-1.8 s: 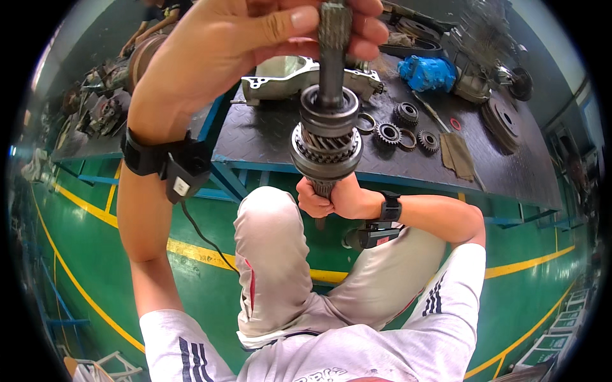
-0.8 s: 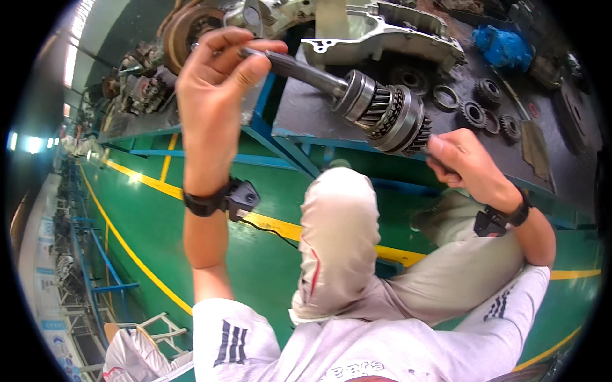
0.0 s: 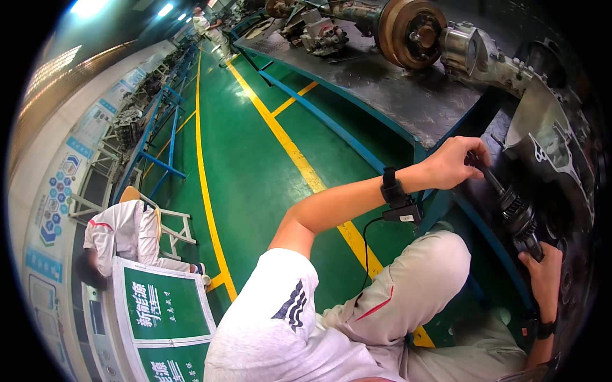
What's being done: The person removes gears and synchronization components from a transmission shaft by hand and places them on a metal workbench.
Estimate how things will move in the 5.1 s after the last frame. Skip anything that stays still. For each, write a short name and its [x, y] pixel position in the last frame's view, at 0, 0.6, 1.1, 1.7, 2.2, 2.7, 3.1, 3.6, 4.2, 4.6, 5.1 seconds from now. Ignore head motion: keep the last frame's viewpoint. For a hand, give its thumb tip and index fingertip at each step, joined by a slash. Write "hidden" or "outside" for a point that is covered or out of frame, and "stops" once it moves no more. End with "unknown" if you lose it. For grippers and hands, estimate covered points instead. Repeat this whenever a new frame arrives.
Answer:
steel transmission shaft with gears: [519, 218] [520, 216] [519, 218] [519, 223] [516, 218] [512, 220] [513, 225] [506, 221] [505, 212] stops
left hand: [482, 178]/[485, 164] [476, 171]/[486, 159] [475, 175]/[484, 168] [473, 117]/[473, 114] [469, 170]/[483, 158] [464, 175]/[478, 165] [475, 153]/[474, 134] [477, 166]/[481, 145] [454, 178]/[458, 141] [453, 178]/[457, 144] [458, 176]/[464, 147]
right hand: [523, 258]/[534, 259] [525, 257]/[536, 254] [522, 256]/[533, 257] [522, 256]/[533, 254] [520, 254]/[532, 256] [519, 260]/[533, 259] [515, 270]/[531, 266] [518, 261]/[530, 261] [521, 255]/[538, 258] [524, 252]/[541, 257] [525, 248]/[539, 255]

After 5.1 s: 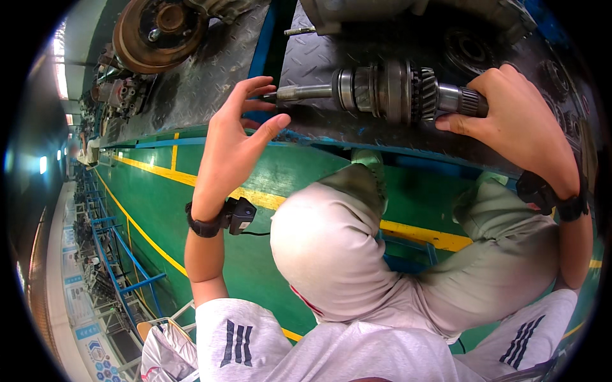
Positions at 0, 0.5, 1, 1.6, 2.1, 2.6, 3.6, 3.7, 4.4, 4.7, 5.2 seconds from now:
steel transmission shaft with gears: [397, 93] [416, 92] [421, 96] [428, 88] [424, 87] [414, 89] [418, 95] [419, 94] [402, 108] [384, 102] [390, 87]
left hand: [289, 118]/[272, 80] [282, 101]/[282, 74] [290, 95]/[282, 80] [213, 106]/[243, 57] [254, 82]/[268, 62] [286, 95]/[279, 75] [287, 91]/[276, 71] [287, 92]/[277, 72] [285, 109]/[280, 63] [273, 111]/[275, 88] [288, 111]/[287, 90]
right hand: [455, 119]/[484, 110] [451, 127]/[474, 116] [453, 129]/[472, 114] [452, 123]/[476, 114] [452, 125]/[477, 114] [452, 125]/[477, 116] [459, 128]/[477, 114] [460, 128]/[478, 114] [440, 130]/[477, 121] [442, 132]/[473, 119] [454, 118]/[473, 97]

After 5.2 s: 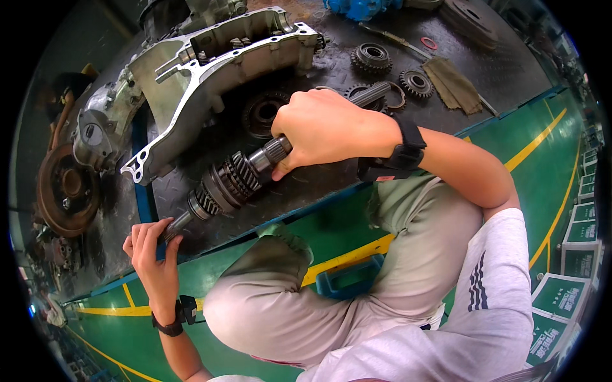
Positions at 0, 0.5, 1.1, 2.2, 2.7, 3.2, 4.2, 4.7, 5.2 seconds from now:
steel transmission shaft with gears: [226, 185] [223, 176] [236, 173] [230, 174] [229, 174] [232, 170] [219, 170] [217, 170] [223, 178]
left hand: [175, 239]/[165, 225] [173, 237]/[163, 217] [153, 222]/[136, 196] [175, 224]/[159, 202] [182, 229]/[163, 203] [176, 222]/[159, 199] [164, 221]/[157, 206] [173, 213]/[161, 193] [178, 217]/[161, 190]
right hand: [283, 176]/[295, 144] [309, 140]/[298, 117] [330, 124]/[305, 109] [331, 121]/[307, 107] [327, 127]/[303, 111] [330, 123]/[307, 106] [373, 87]/[358, 81] [387, 87]/[370, 75] [390, 93]/[373, 79]

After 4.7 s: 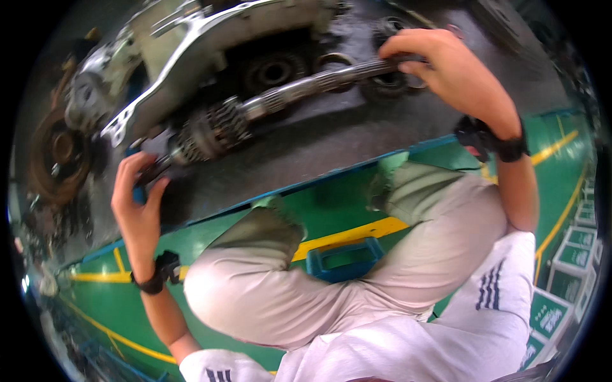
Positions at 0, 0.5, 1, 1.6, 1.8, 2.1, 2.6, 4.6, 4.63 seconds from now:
steel transmission shaft with gears: [208, 134] [214, 143] [211, 143] [212, 148] [209, 148] [211, 148] stops
left hand: [159, 180]/[148, 157] [164, 184]/[147, 154] [152, 189]/[146, 171] [147, 180]/[146, 163] [147, 180]/[145, 163] [147, 182]/[146, 165] [146, 189]/[144, 171] stops
right hand: [407, 64]/[391, 49] [410, 71]/[394, 53] [416, 83]/[402, 68] [424, 113]/[410, 94] [418, 111]/[405, 85] [420, 104]/[405, 79] [416, 89]/[403, 72] [370, 119]/[333, 81] [378, 117]/[339, 80]

